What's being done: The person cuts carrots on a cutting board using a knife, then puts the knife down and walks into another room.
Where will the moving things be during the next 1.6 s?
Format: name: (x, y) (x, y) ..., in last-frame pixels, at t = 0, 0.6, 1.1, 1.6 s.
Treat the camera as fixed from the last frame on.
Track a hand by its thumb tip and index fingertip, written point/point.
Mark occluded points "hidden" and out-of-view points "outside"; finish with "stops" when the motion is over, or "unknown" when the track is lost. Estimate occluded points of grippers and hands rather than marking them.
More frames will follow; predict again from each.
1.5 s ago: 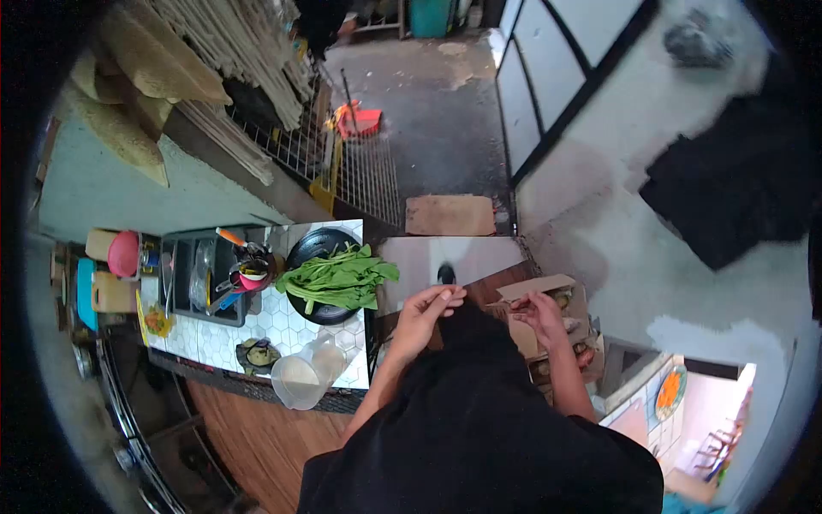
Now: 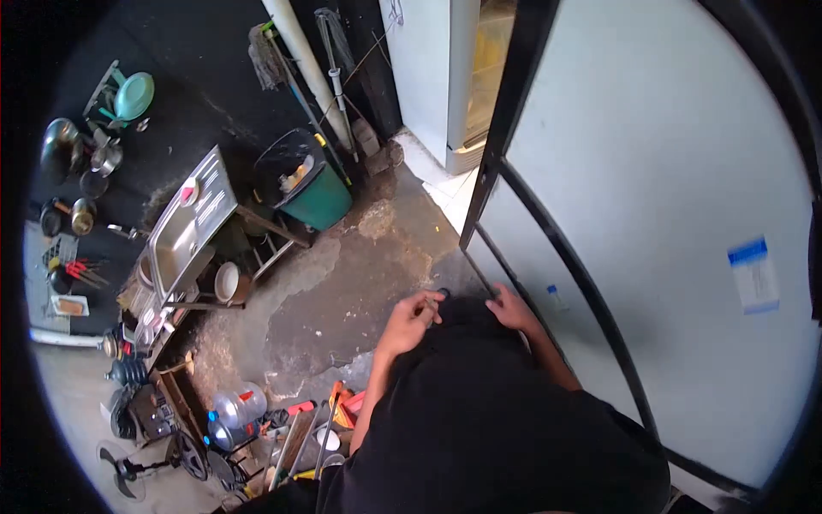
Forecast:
left hand: (428, 306)/(438, 300) (404, 81)/(411, 83) (516, 57)/(522, 65) (601, 84)/(600, 92)
right hand: (486, 304)/(493, 286) (437, 114)/(442, 119) (540, 181)/(537, 188) (599, 175)/(591, 178)

